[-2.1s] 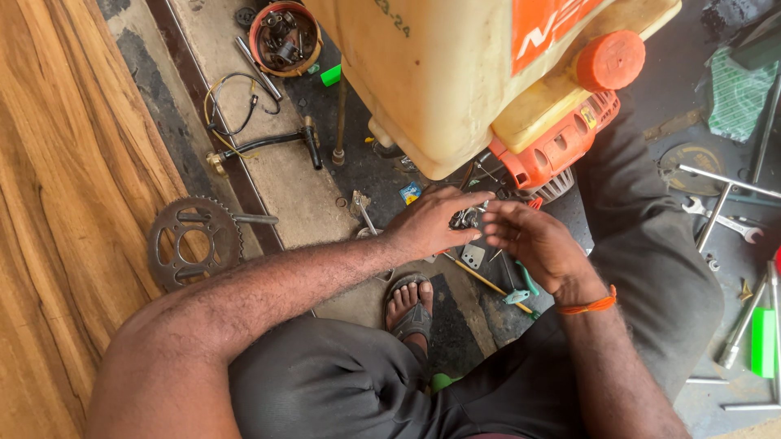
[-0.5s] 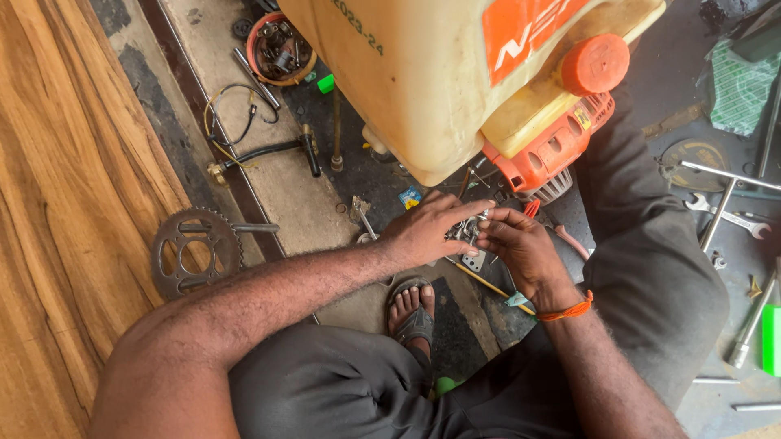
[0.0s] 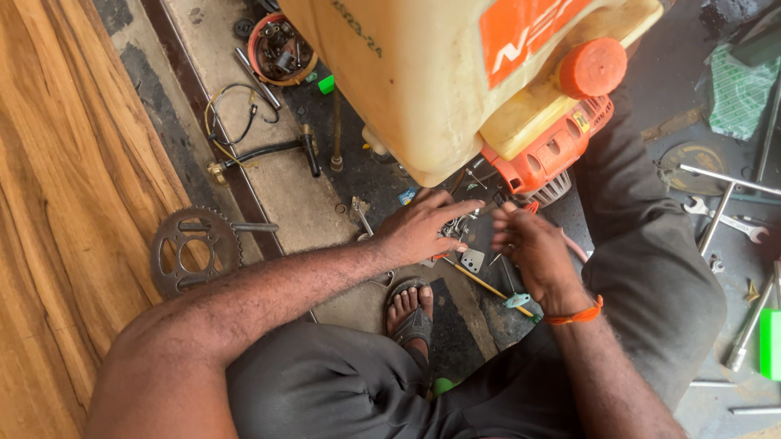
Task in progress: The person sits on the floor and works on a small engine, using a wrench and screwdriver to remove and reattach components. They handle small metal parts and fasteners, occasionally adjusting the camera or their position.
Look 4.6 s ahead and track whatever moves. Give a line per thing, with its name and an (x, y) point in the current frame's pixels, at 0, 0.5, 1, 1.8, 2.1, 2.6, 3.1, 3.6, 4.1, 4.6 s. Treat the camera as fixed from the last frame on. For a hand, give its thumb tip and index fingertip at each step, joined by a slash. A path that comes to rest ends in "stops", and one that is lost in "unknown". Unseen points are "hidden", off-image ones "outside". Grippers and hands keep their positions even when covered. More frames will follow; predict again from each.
right hand: (507, 213)/(497, 221) (499, 220)/(484, 219) (496, 221)/(482, 215) (484, 211)/(477, 211) (486, 216)/(480, 213) (481, 219)/(477, 213) (480, 219)/(475, 219) (485, 215)/(478, 213) (487, 208)/(476, 207) (484, 208)/(474, 210)

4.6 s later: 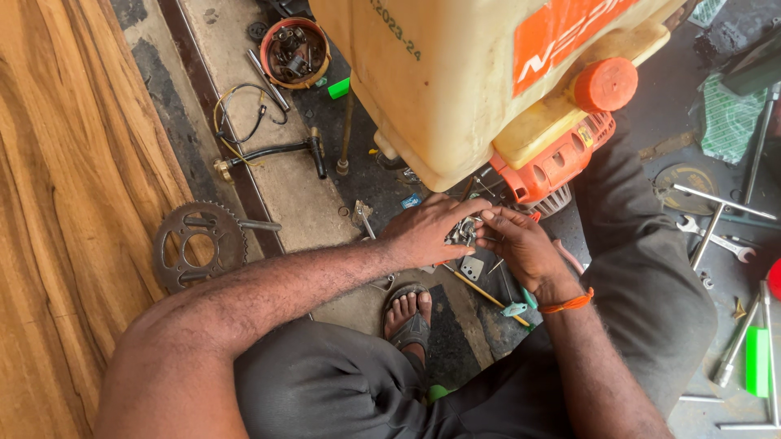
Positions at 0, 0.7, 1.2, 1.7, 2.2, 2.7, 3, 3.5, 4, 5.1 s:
small metal carburetor: (464, 230) (463, 231) (458, 228) (448, 212) (448, 217) (462, 223) stops
small steel wrench: hidden hidden hidden (741, 302) (711, 284) (692, 274) (654, 265) (555, 242) (506, 233) (497, 232)
left hand: (467, 252)/(485, 200) (459, 251)/(481, 211) (450, 252)/(474, 212) (450, 237)/(472, 194) (450, 244)/(473, 203) (461, 248)/(486, 208) (463, 252)/(487, 209) (462, 256)/(485, 210) (461, 258)/(483, 210) (459, 247)/(480, 207)
right hand: (492, 214)/(481, 216) (494, 227)/(486, 226) (494, 232)/(483, 227) (571, 278)/(578, 260) (660, 300)/(664, 311) (681, 279)/(688, 294) (678, 281)/(690, 292) (571, 264)/(567, 244) (510, 244)/(506, 228) (496, 242)/(498, 230)

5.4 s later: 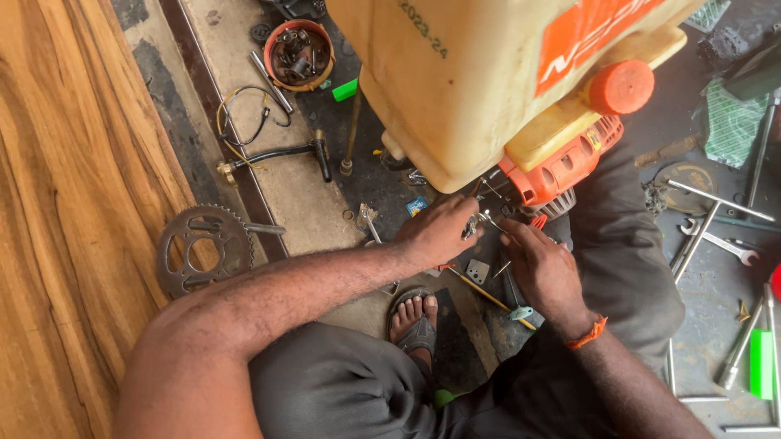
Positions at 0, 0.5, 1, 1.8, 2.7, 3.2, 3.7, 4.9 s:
small metal carburetor: (472, 226) (478, 224) (462, 225) (490, 211) (496, 213) (495, 218) (489, 212) (485, 206)
left hand: (477, 233)/(469, 212) (470, 238)/(468, 214) (472, 248)/(469, 214) (469, 188)/(482, 192) (475, 170)/(480, 174) (475, 167)/(479, 173) (479, 175)/(482, 179) (474, 177)/(479, 174)
right hand: (503, 243)/(502, 224) (514, 244)/(498, 219) (665, 270)/(668, 274) (485, 230)/(504, 205) (492, 236)/(504, 206) (486, 241)/(501, 208) (482, 236)/(497, 203) (476, 228)/(492, 196)

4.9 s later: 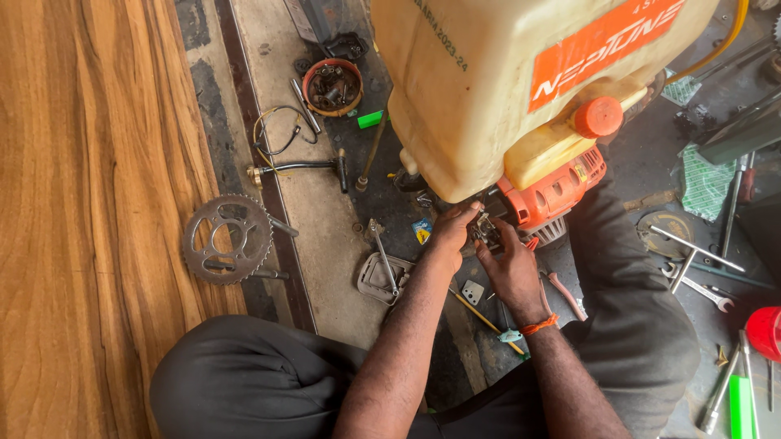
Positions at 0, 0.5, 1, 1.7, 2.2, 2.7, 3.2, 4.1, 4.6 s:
left hand: (477, 205)/(481, 203) (491, 238)/(479, 214) (498, 244)/(478, 220) (493, 245)/(471, 222) (486, 242)/(466, 227) (489, 238)/(472, 209) (484, 238)/(470, 217) (480, 242)/(469, 225) (484, 243)/(463, 211)
right hand: (477, 244)/(492, 218) (478, 246)/(489, 218) (475, 248)/(488, 219) (482, 252)/(487, 225) (476, 251)/(483, 222) (476, 257)/(489, 219) (478, 263)/(487, 222) (485, 227)/(490, 225) (491, 228)/(488, 228)

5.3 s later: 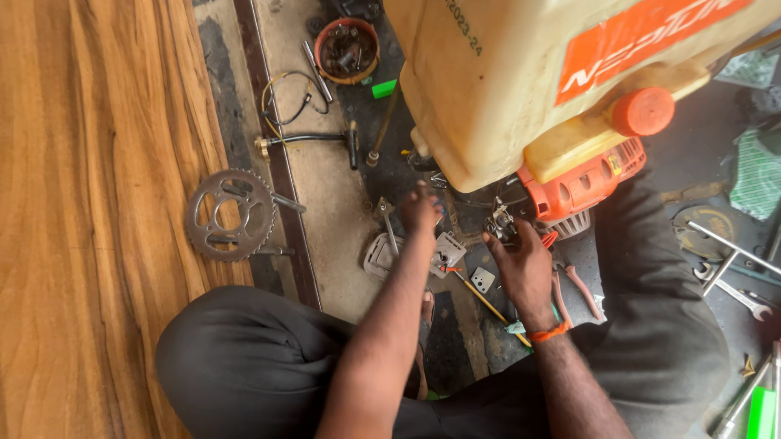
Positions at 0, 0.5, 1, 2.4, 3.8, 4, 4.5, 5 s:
throttle control with yellow lever: (421, 160) hidden hidden hidden (393, 150) (395, 145) (398, 161) (418, 169)
left hand: (422, 182)/(431, 193) (408, 148)/(410, 151) (401, 142)/(402, 147) (389, 151)/(396, 144) (370, 157)/(391, 151) (377, 151)/(384, 146) (417, 169)/(387, 153) (422, 172)/(403, 169)

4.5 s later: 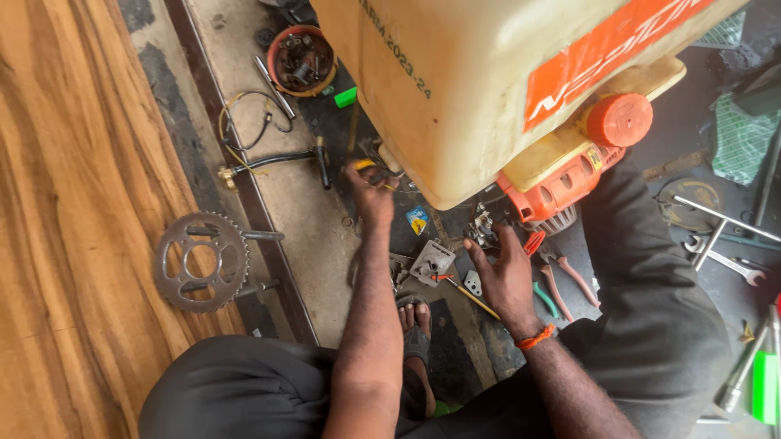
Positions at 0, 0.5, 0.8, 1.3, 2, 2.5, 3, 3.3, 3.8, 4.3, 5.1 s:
small metal carburetor: (482, 228) (481, 224) (484, 229) (483, 224) (483, 225) (482, 225) (479, 215) stops
throttle control with yellow lever: (373, 171) (394, 178) (376, 182) (373, 162) (385, 176) (378, 177) (393, 183) (382, 183) (379, 183) stops
left hand: (396, 173)/(363, 158) (401, 176)/(381, 175) (378, 173)/(373, 174) (344, 166)/(364, 154) (356, 182)/(367, 161) (341, 172)/(364, 163) (358, 180)/(386, 165) (351, 176)/(381, 170) (363, 200)/(379, 191) (341, 192)/(374, 187) (316, 177)/(349, 169)
right hand: (465, 245)/(491, 228) (469, 243)/(491, 222) (469, 244)/(493, 223) (467, 244)/(492, 225) (467, 242)/(491, 226) (467, 242)/(491, 231) (460, 245)/(473, 239) (396, 220)/(413, 195) (378, 198)/(393, 191) (380, 202)/(394, 183) (467, 228)/(491, 203)

